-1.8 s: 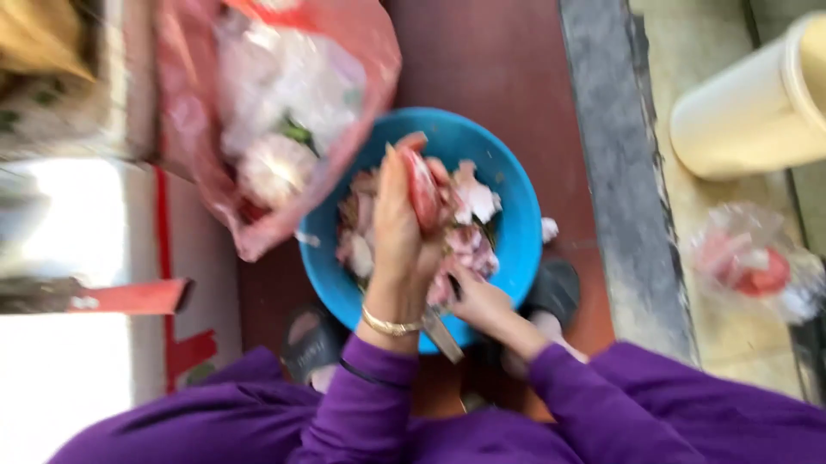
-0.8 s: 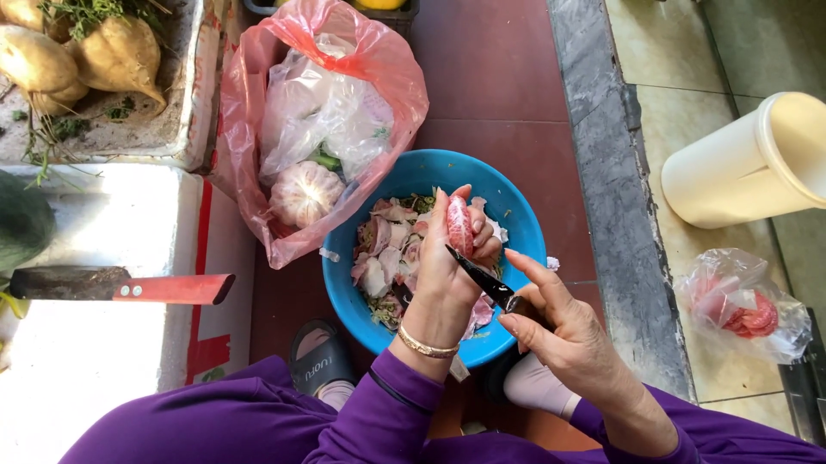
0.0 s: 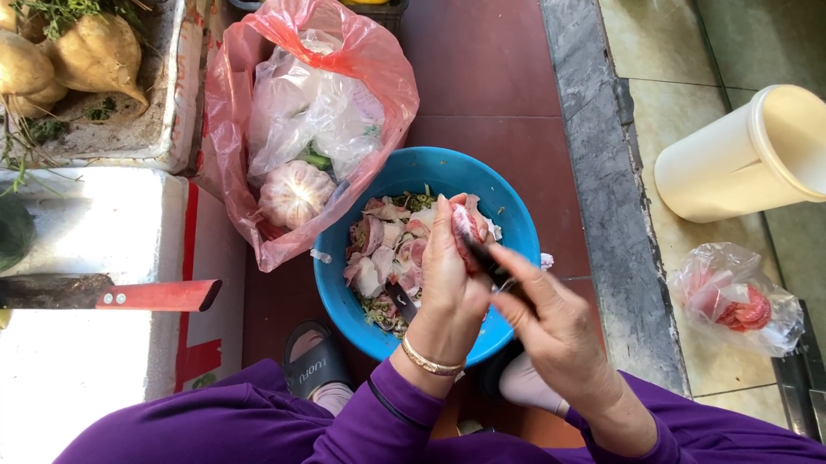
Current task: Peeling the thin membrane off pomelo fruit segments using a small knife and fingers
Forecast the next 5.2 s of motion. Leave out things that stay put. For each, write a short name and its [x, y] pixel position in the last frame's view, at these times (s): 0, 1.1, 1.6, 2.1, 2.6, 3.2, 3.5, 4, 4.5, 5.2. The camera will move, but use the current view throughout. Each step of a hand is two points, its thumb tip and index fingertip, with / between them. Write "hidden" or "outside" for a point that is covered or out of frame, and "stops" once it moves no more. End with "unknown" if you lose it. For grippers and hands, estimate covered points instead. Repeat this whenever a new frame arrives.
peeled red pomelo segment: [466, 235] [469, 237] [466, 227] [484, 241] [477, 231] [493, 249] [490, 245] [485, 240] [497, 242] [504, 253]
small dark-bladed knife: [497, 271] [523, 244] [496, 279] [547, 252] [508, 287] [523, 272] [580, 278] [524, 302] [522, 291] [535, 289]
left hand: [439, 201]/[460, 198] [440, 200]/[459, 192] [437, 203]/[457, 189] [463, 206]/[482, 192] [446, 214]/[470, 191] [468, 220]/[484, 197] [463, 222]/[486, 194] [456, 225]/[480, 226] [469, 239]/[493, 239] [483, 249]/[503, 238]
right hand: [497, 306]/[493, 250] [519, 276]/[507, 227] [498, 306]/[490, 247] [541, 277]/[529, 223] [510, 314]/[504, 248] [535, 300]/[521, 249] [587, 292]/[567, 241] [533, 331]/[525, 251] [521, 322]/[519, 249] [529, 318]/[521, 253]

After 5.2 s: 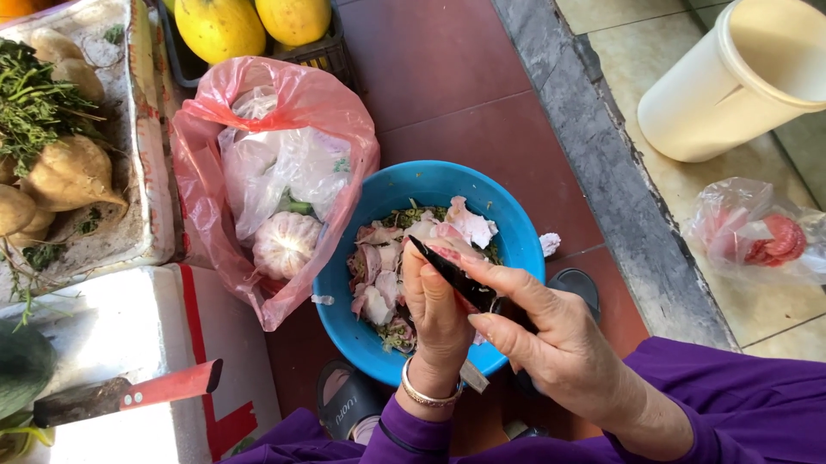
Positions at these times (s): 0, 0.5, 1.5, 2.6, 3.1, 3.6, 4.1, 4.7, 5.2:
peeled red pomelo segment: [454, 267] [453, 270] [454, 272] [472, 280] [467, 262] [423, 255] [402, 228] [655, 234] [748, 230]
small dark-bladed knife: [485, 299] [497, 311] [491, 314] [489, 293] [497, 270] [473, 305] [453, 331] stops
left hand: [429, 269]/[453, 251] [418, 262]/[447, 261] [420, 272]/[446, 269] [445, 268]/[462, 265] [447, 247]/[461, 249] [392, 230]/[426, 258] [368, 202]/[405, 240] [581, 231]/[577, 214] [490, 219]/[488, 206]
right hand: [486, 329]/[464, 266] [512, 336]/[486, 262] [499, 338]/[474, 266] [495, 321]/[479, 275] [505, 299]/[494, 253] [475, 306]/[476, 297] [485, 256]/[486, 258] [652, 251]/[645, 221] [751, 231]/[751, 219]

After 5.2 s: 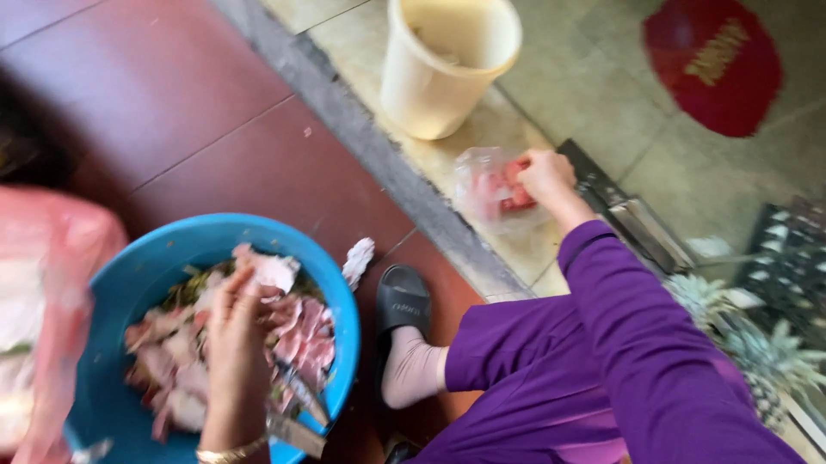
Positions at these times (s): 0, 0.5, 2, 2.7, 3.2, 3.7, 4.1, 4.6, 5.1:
peeled red pomelo segment: [516, 182] [535, 214] stops
small dark-bladed knife: [299, 389] [299, 389] [286, 361] [295, 367] outside outside outside outside outside
pomelo segment with pale pink membrane: hidden hidden [240, 363] [192, 397] [179, 409] outside outside outside outside
left hand: [250, 292]/[250, 270] [107, 394]/[97, 389] [243, 368]/[224, 366] [206, 422]/[169, 384] [143, 409]/[150, 405] outside/[45, 461] outside outside outside/[115, 457]

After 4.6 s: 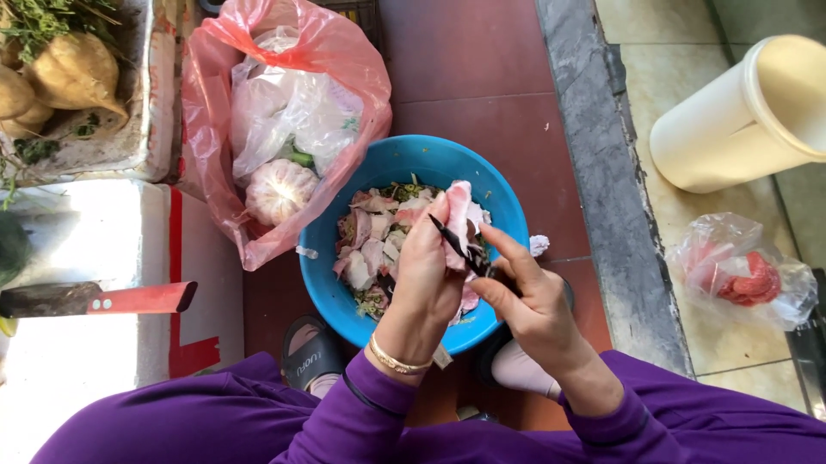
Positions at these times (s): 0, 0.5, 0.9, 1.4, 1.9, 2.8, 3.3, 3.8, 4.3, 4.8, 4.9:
small dark-bladed knife: [474, 262] [499, 263] [507, 251] [518, 254] [523, 244] [522, 240] [571, 223] [459, 326] hidden hidden hidden
pomelo segment with pale pink membrane: [457, 224] [468, 227] [485, 235] [483, 237] [489, 246] [494, 256] [480, 265] [470, 236] [488, 239] stops
left hand: [446, 184]/[454, 202] [451, 199]/[473, 198] [476, 196]/[471, 229] [478, 191]/[476, 222] [487, 207]/[488, 223] [488, 218]/[495, 205] [488, 228]/[509, 227] [466, 205]/[489, 211] [472, 206]/[486, 212] stops
right hand: [478, 285]/[488, 227] [497, 288]/[504, 228] [499, 271]/[510, 214] [508, 273]/[519, 218] [516, 261]/[531, 205] [510, 256]/[506, 208] [585, 222]/[569, 183] [507, 248]/[505, 251] [501, 219]/[500, 216] stops

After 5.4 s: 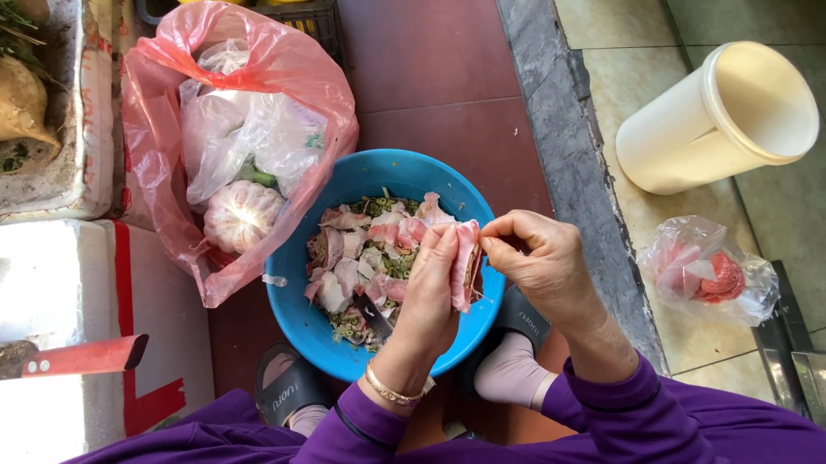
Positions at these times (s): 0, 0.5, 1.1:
left hand: [452, 227]/[469, 235] [462, 234]/[478, 218] [445, 232]/[458, 216]

